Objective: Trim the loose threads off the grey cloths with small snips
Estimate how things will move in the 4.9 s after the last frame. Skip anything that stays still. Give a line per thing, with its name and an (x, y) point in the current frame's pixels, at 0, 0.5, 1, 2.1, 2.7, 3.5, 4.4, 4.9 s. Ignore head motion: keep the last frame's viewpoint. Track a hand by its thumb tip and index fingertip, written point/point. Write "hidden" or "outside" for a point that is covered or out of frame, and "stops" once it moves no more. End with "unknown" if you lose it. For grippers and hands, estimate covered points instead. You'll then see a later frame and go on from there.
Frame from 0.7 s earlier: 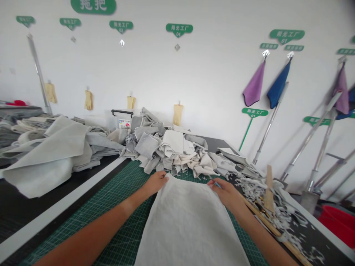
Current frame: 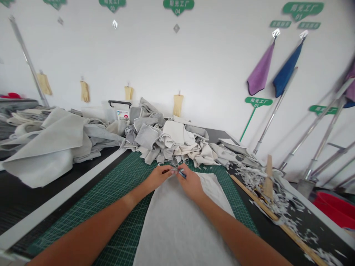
wide light grey cloth: (183, 224) (181, 227) (180, 229) (180, 230) (180, 225) (181, 226) (194, 209) (216, 167)
small blue thread snips: (181, 174) (181, 174) (180, 173) (177, 168) (182, 167) (189, 168) (240, 137) (294, 105)
left hand: (175, 171)/(175, 176) (173, 169)/(175, 172) (174, 170)/(174, 173) (174, 171)/(174, 175) (174, 171)/(174, 174) (175, 173)/(175, 176) (178, 186)/(169, 191) (173, 171)/(168, 179)
right hand: (179, 172)/(178, 171) (176, 171)/(177, 175) (176, 172)/(178, 176) (178, 170)/(179, 178) (179, 167)/(179, 172) (184, 166)/(182, 167) unknown

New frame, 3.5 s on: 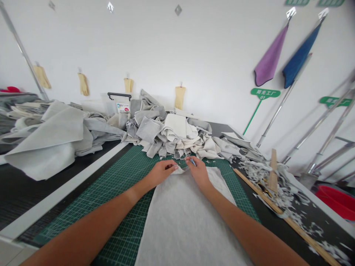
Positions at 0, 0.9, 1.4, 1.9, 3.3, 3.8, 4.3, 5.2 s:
wide light grey cloth: (186, 220) (200, 204) (224, 161) (236, 159) (110, 122) (97, 127) (92, 136) (92, 136)
small blue thread snips: (192, 162) (250, 129) (318, 91) outside (259, 157) (249, 157) (241, 152) (232, 146)
left hand: (178, 167)/(178, 170) (181, 180)/(172, 185) (177, 165)/(172, 173) (162, 137)/(163, 147) (100, 118)/(96, 115) (105, 142)/(102, 141) (107, 146)/(103, 147) (187, 169)/(186, 173)

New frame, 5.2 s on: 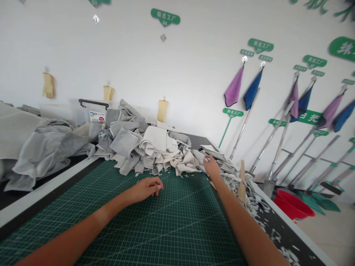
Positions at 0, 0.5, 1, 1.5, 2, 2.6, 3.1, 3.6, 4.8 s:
narrow grey cloth with pale edging: (216, 157) (215, 156) (207, 169) (179, 208) (180, 216) (175, 222) (172, 226) (180, 225) (199, 146)
small blue thread snips: (207, 159) (205, 165) (201, 173) (197, 186) (199, 195) (190, 192) (201, 188) (208, 182) (254, 132)
left hand: (162, 187)/(162, 190) (163, 191)/(164, 195) (165, 190)/(166, 194) (170, 188)/(180, 199) (169, 223)/(182, 203) (171, 197)/(175, 198) (168, 183)/(168, 192) (169, 185)/(174, 186) (165, 119)/(172, 121)

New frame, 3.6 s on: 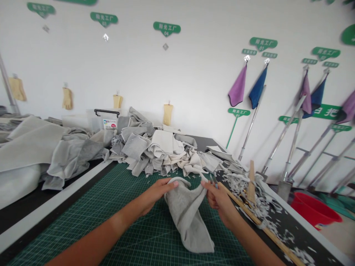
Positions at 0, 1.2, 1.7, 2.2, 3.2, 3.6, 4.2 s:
narrow grey cloth with pale edging: (189, 213) (200, 143) (202, 152) (197, 202) (181, 227) (180, 234) (180, 241)
small blue thread snips: (214, 181) (251, 133) (273, 150) (304, 174) (204, 182) (174, 186) (176, 182)
left hand: (178, 184)/(182, 185) (173, 125)/(178, 126) (164, 116)/(176, 116) unknown
right hand: (204, 181)/(214, 193) (235, 128)/(236, 136) unknown

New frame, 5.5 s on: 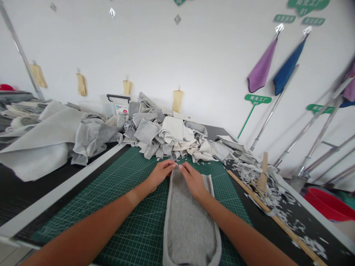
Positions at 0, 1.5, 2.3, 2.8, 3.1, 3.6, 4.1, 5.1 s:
narrow grey cloth with pale edging: (190, 219) (190, 222) (190, 220) (190, 218) (179, 209) (173, 214) (171, 219) (172, 221)
small blue thread snips: (182, 167) (182, 169) (185, 166) (188, 168) (196, 169) (193, 179) (198, 185) (202, 187)
left hand: (176, 165)/(178, 167) (177, 168)/(179, 171) (178, 168)/(179, 171) (172, 165)/(172, 167) (155, 164)/(156, 166) (175, 174)/(177, 170) (190, 182)/(191, 181) (193, 177)/(197, 175)
right hand: (182, 167)/(181, 172) (181, 168)/(182, 174) (185, 165)/(185, 173) (183, 167)/(184, 168) (192, 169)/(192, 169) (189, 179)/(191, 183) (197, 188)/(196, 192) (197, 186)/(194, 190)

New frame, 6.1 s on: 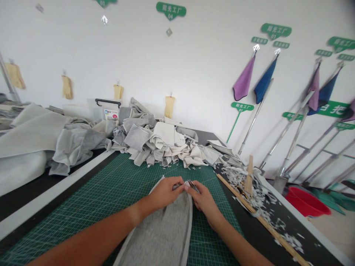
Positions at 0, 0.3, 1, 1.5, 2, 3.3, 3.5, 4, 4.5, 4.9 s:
narrow grey cloth with pale edging: (162, 228) (162, 229) (162, 228) (162, 228) (159, 232) stops
right hand: (187, 186)/(187, 190) (187, 186)/(187, 191) (188, 188)/(190, 188) (194, 186)/(192, 187) (190, 184)/(189, 187) (190, 185)/(188, 187) (189, 184)/(187, 188) (191, 184)/(191, 194) stops

